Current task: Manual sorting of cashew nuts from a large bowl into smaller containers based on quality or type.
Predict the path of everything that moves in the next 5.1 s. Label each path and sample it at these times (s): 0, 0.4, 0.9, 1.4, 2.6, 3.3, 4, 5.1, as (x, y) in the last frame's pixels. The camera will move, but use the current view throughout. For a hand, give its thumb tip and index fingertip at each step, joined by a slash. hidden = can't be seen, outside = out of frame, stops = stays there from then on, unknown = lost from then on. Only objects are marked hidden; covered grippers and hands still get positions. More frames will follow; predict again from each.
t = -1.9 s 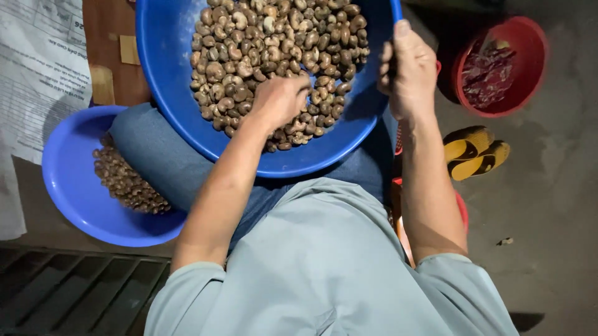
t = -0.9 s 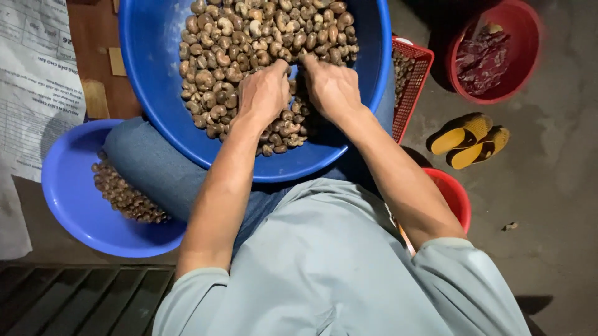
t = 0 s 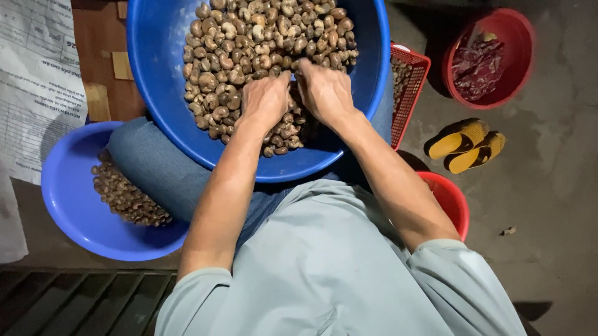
handful of cashew nuts: hidden hidden hidden hidden (252, 79) (250, 81) (250, 88) (292, 94)
left hand: (280, 88)/(281, 90) (284, 85)/(281, 86) (284, 80)/(285, 75) (284, 78)/(282, 80) (251, 51)/(259, 56) (250, 57)/(256, 54) (252, 58)/(258, 71) (310, 91)/(311, 81)
right hand: (303, 77)/(303, 69) (296, 55)/(302, 42) (348, 46)/(351, 59) (318, 73)/(321, 74) (309, 49)/(302, 60) (271, 94)/(279, 85) (287, 80)/(285, 80) (398, 45)/(386, 42)

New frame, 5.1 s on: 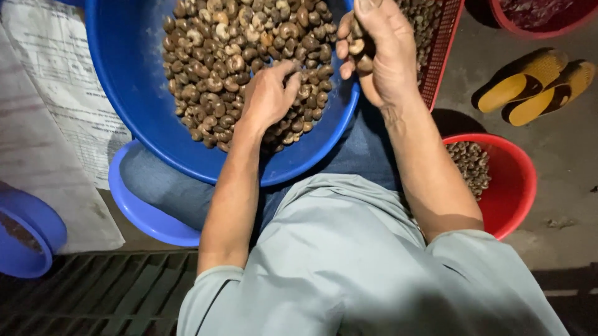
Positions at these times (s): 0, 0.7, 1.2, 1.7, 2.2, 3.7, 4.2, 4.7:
handful of cashew nuts: (278, 86) (279, 79) (216, 106) (205, 110) (227, 105) (490, 185) (459, 163) hidden
left hand: (296, 77)/(297, 65) (301, 67)/(300, 58) (225, 93)/(233, 79) (211, 81)/(219, 77) (232, 100)/(222, 83) (250, 103)/(253, 108) (261, 119)/(267, 118) (267, 110)/(274, 117)
right hand: (363, 6)/(352, 5) (323, 22)/(315, 19) (334, 46)/(341, 46) (265, 94)/(269, 94) (245, 75)/(233, 81) (500, 164)/(488, 171) (453, 152)/(461, 143) (398, 102)/(399, 84)

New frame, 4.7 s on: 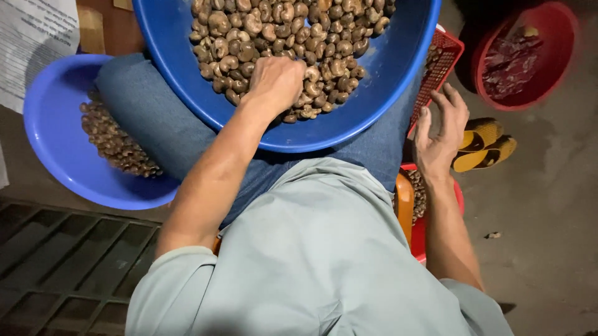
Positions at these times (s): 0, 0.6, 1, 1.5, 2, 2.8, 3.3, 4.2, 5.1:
left hand: (285, 76)/(289, 86) (283, 52)/(307, 35) (275, 30)/(289, 11) (305, 23)/(313, 21) (311, 46)/(324, 48) (304, 33)/(313, 30) (305, 30)/(306, 40) (313, 16)/(314, 29) (311, 17)/(313, 13)
right hand: (423, 110)/(432, 94) (322, 83)/(321, 44) (313, 100)/(313, 72) (330, 97)/(327, 66) (328, 108)/(326, 83) (340, 79)/(331, 30) (348, 43)/(350, 30) (348, 47)/(357, 36) (346, 1)/outside

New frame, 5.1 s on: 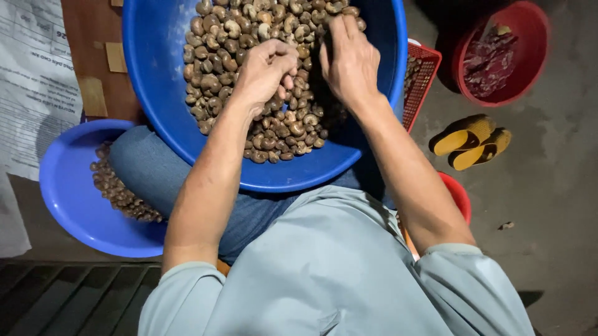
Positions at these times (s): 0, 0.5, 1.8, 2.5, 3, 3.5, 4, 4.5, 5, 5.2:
handful of cashew nuts: (282, 71) hidden (267, 50) (267, 47) (248, 31) (246, 42) (245, 49) (259, 59) (271, 56) (290, 43)
handful of cashew nuts: hidden hidden (324, 51) (340, 27) (315, 52) (319, 50) (355, 27) (329, 57) (356, 34) (365, 23)
left hand: (294, 59)/(295, 54) (285, 53)/(288, 42) (271, 21)/(284, 26) (286, 38)/(283, 23) outside/(260, 5) (262, 31)/(257, 11) (260, 33)/(257, 30) (279, 51)/(279, 49) (292, 47)/(295, 27) (308, 38)/(314, 13)
right hand: (324, 42)/(330, 24) (324, 36)/(324, 16) (309, 44)/(305, 22) outside/(336, 11) (296, 48)/(292, 23) (295, 38)/(300, 27) outside/(348, 7) (315, 56)/(313, 33) (366, 0)/(345, 6) outside/(372, 6)

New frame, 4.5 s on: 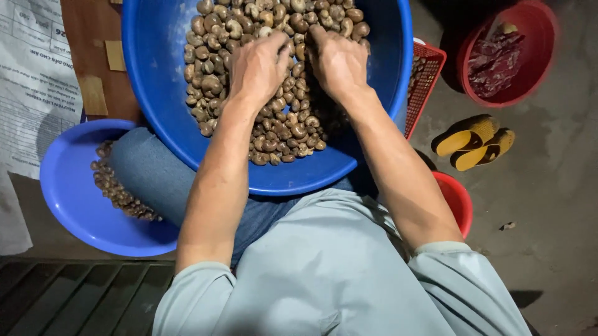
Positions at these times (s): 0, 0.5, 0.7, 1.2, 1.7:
handful of cashew nuts: (264, 58) (276, 54) (295, 41) (285, 37) (293, 48)
handful of cashew nuts: (335, 54) (361, 30) (371, 20) (359, 46) (353, 53)
left hand: (284, 49)/(284, 47) (297, 45)/(300, 25) (313, 35)/(319, 11) (304, 16)/(300, 18) (307, 38)/(312, 25)
right hand: (320, 54)/(318, 31) outside/(350, 2) outside/(378, 2) (341, 23)/(347, 1) (338, 35)/(345, 23)

